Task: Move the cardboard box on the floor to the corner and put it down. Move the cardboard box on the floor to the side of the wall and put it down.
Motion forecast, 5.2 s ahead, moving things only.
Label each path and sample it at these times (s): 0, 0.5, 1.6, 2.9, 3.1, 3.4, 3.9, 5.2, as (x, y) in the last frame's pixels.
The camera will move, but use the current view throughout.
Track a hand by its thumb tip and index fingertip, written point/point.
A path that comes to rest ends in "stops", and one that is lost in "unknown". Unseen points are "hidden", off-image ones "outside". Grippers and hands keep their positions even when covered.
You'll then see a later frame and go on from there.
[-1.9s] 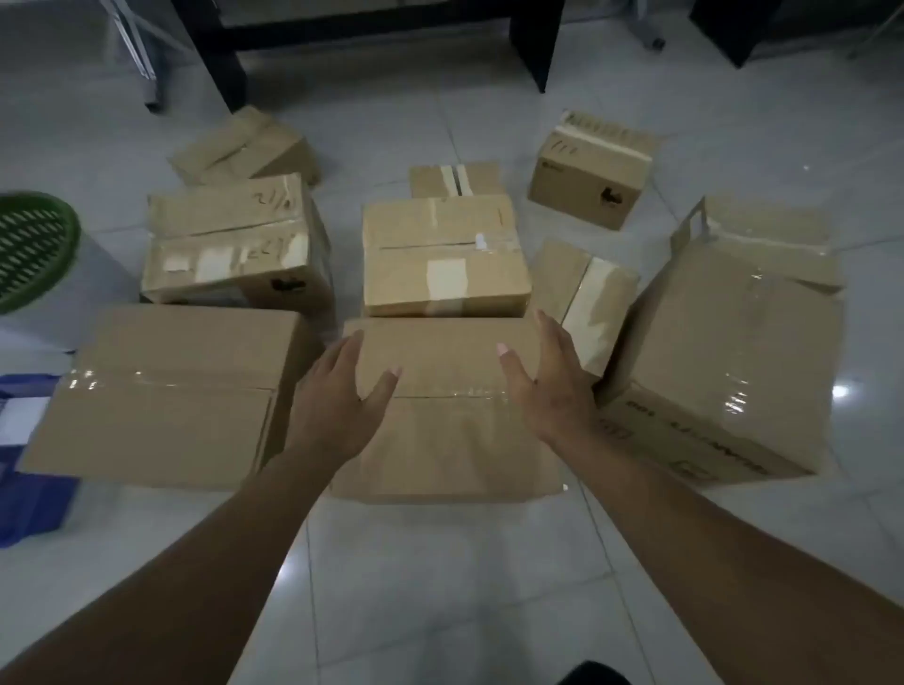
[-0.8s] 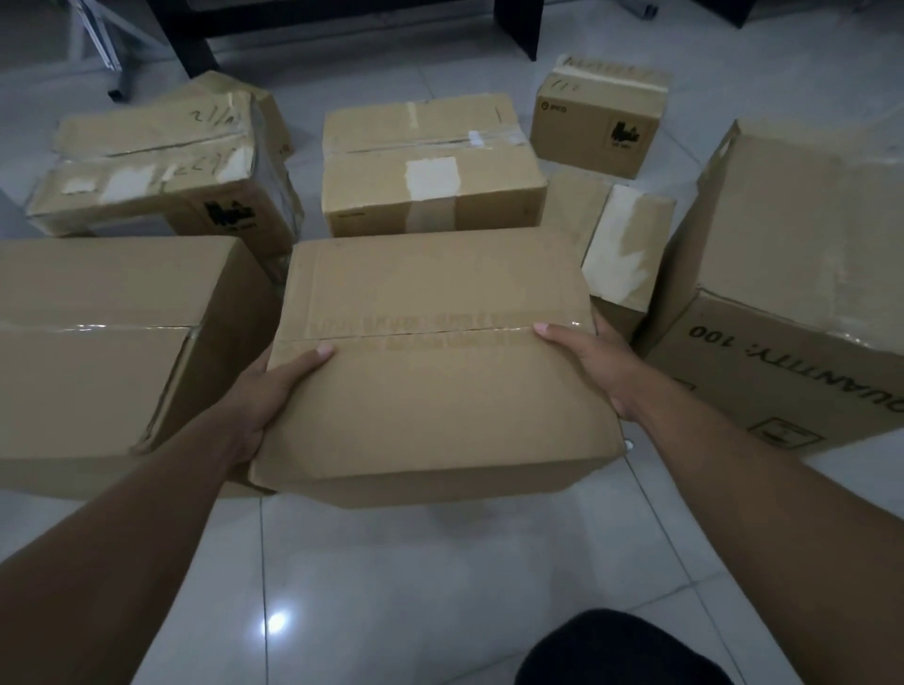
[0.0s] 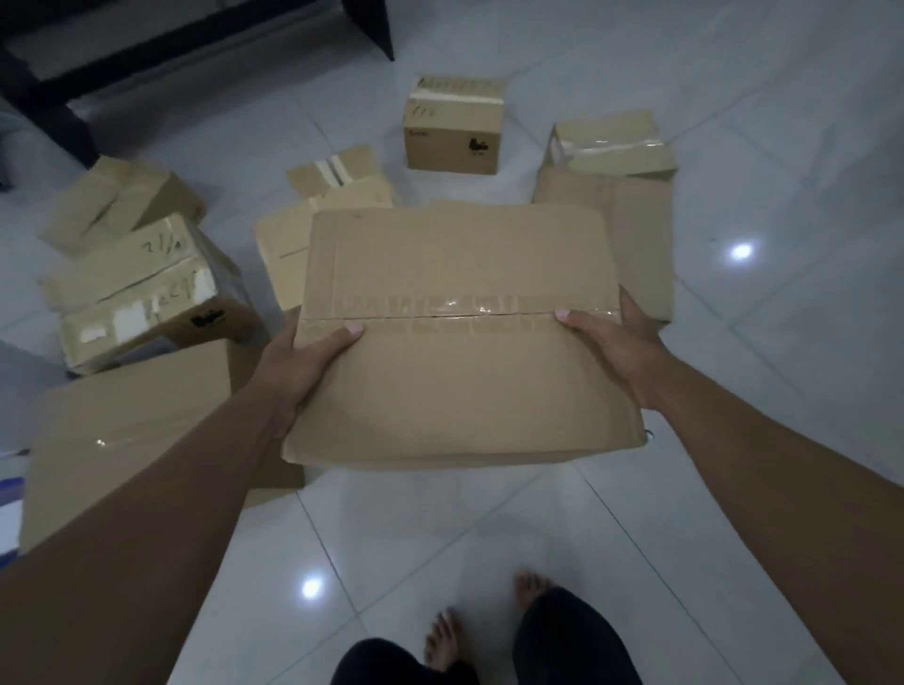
large plain cardboard box: (463, 333) (806, 334) outside outside outside outside stops
left hand: (360, 319)/(343, 311) (686, 228)/(644, 197) outside outside outside outside outside (759, 34)/(680, 42)
right hand: (560, 308)/(580, 281) outside outside outside outside outside outside outside

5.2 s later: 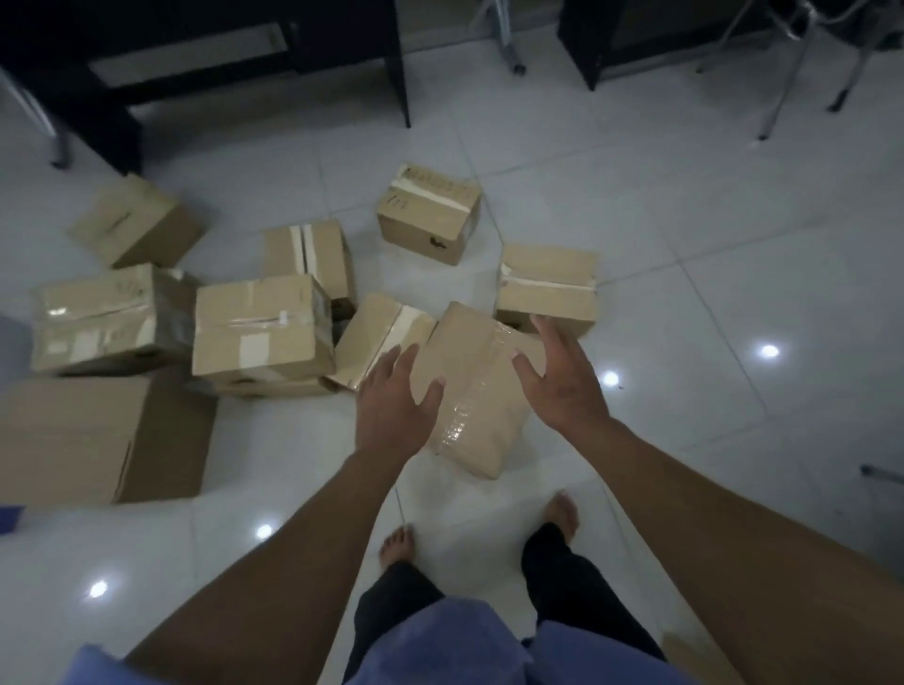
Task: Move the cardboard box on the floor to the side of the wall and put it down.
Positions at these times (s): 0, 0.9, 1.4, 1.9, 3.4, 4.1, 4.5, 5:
large cardboard box printed QUANTITY: 100: (473, 388) (473, 388) (465, 395) (469, 401) outside outside outside outside
left hand: (440, 380)/(411, 351) (478, 394)/(448, 411) (457, 412)/(425, 434) (460, 420)/(429, 443) outside outside outside outside
right hand: (516, 351)/(535, 316) (512, 345)/(511, 318) (484, 363)/(488, 321) (484, 362)/(485, 320) outside outside outside outside

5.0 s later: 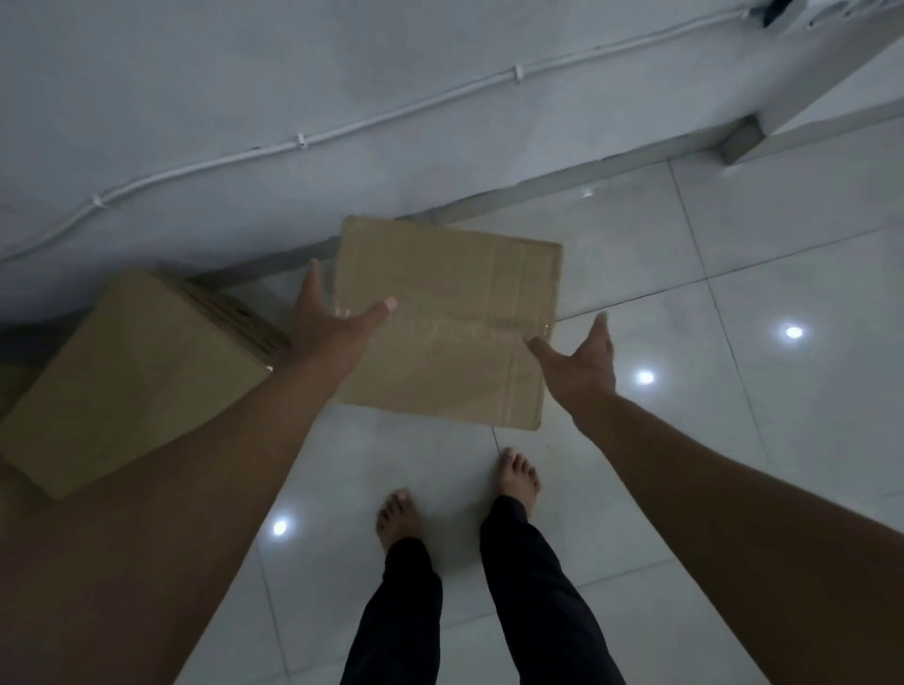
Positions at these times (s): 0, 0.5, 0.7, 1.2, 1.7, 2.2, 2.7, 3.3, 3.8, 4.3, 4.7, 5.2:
left hand: (390, 296)/(313, 258) (514, 374)/(488, 288) (662, 504)/(663, 395) outside outside outside outside outside outside outside outside outside
right hand: (532, 333)/(609, 312) (615, 416)/(696, 386) (793, 561)/(884, 526) outside outside outside outside outside outside outside outside outside

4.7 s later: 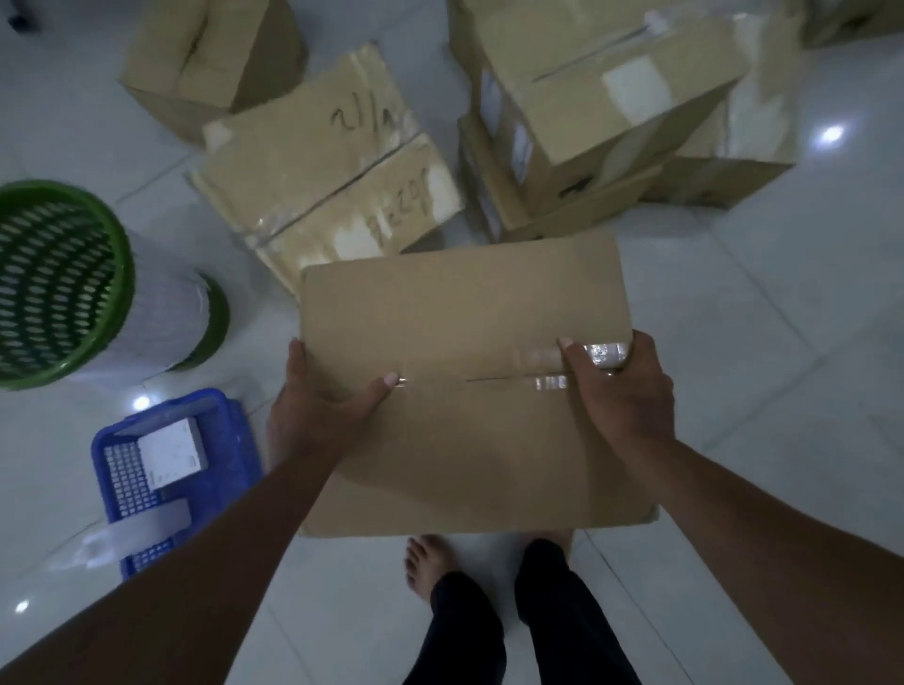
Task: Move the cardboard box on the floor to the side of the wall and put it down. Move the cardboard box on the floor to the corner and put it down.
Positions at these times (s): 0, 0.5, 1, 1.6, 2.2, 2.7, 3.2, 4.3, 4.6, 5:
large plain cardboard box: (473, 384) (805, 392) outside outside outside outside outside outside outside hidden
left hand: (391, 374)/(297, 339) (874, 288)/(680, 142) unknown
right hand: (569, 335)/(605, 338) outside unknown

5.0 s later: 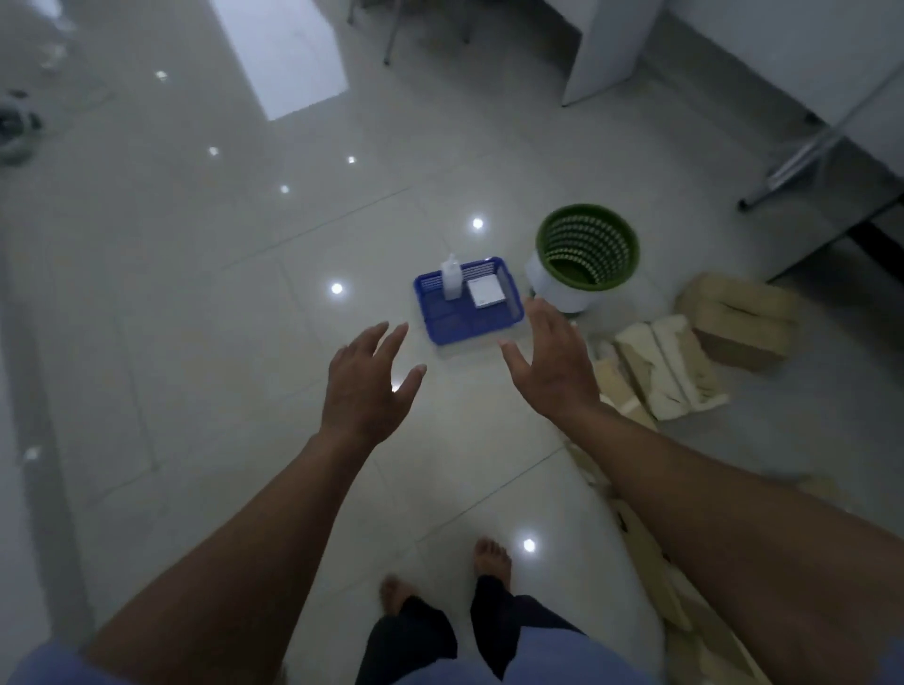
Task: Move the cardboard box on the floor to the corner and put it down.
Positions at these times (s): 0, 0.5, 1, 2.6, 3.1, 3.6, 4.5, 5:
small cardboard box with torn white patches: (614, 395) (614, 395) (614, 395) (590, 431) (618, 427) (730, 444) outside outside
left hand: (420, 368)/(400, 326) (581, 363)/(582, 329) (633, 383)/(631, 359) unknown
right hand: (506, 340)/(528, 300) (661, 398)/(698, 388) (689, 445)/(712, 453) (630, 442)/(623, 472) (663, 453)/(653, 489) (782, 517)/(757, 554) outside outside

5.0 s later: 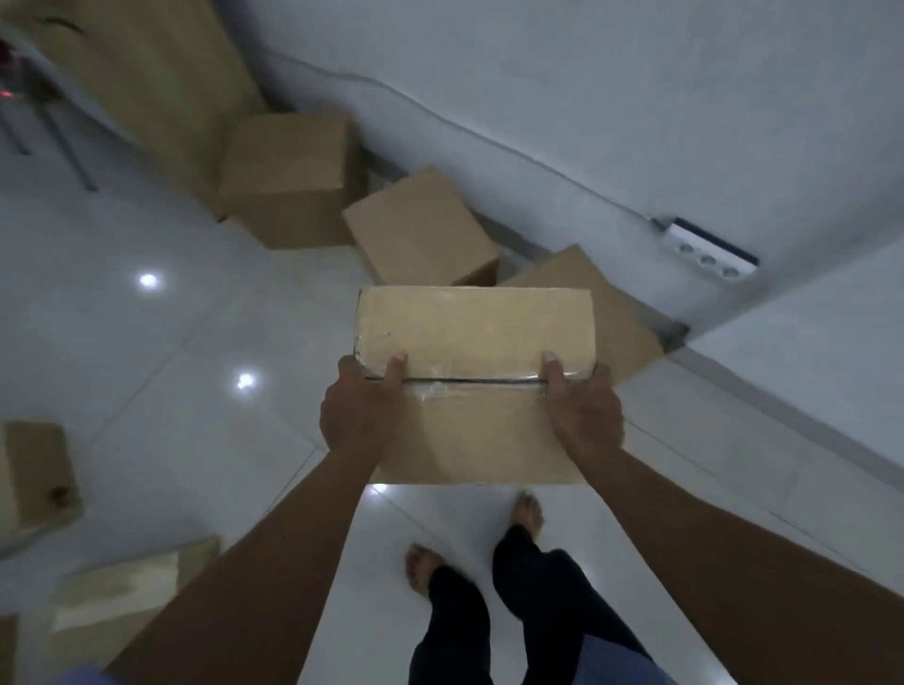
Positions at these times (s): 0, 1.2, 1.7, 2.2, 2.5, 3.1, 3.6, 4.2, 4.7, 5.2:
small cardboard box with torn white patches: (475, 381) (549, 421) (474, 436) (448, 394) (444, 388) (415, 410) (415, 410) (415, 410) (415, 410) hidden
left hand: (397, 350)/(363, 366) (525, 369)/(481, 370) (458, 390)/(413, 390) (431, 369)/(388, 359) (429, 377)/(400, 355) (299, 438)/(268, 419) outside outside outside outside
right hand: (553, 351)/(587, 367) (605, 420)/(619, 444) (534, 436)/(547, 459) (497, 391)/(521, 393) (477, 381)/(498, 369) (359, 408)/(365, 377) (35, 628)/(42, 568) outside outside outside

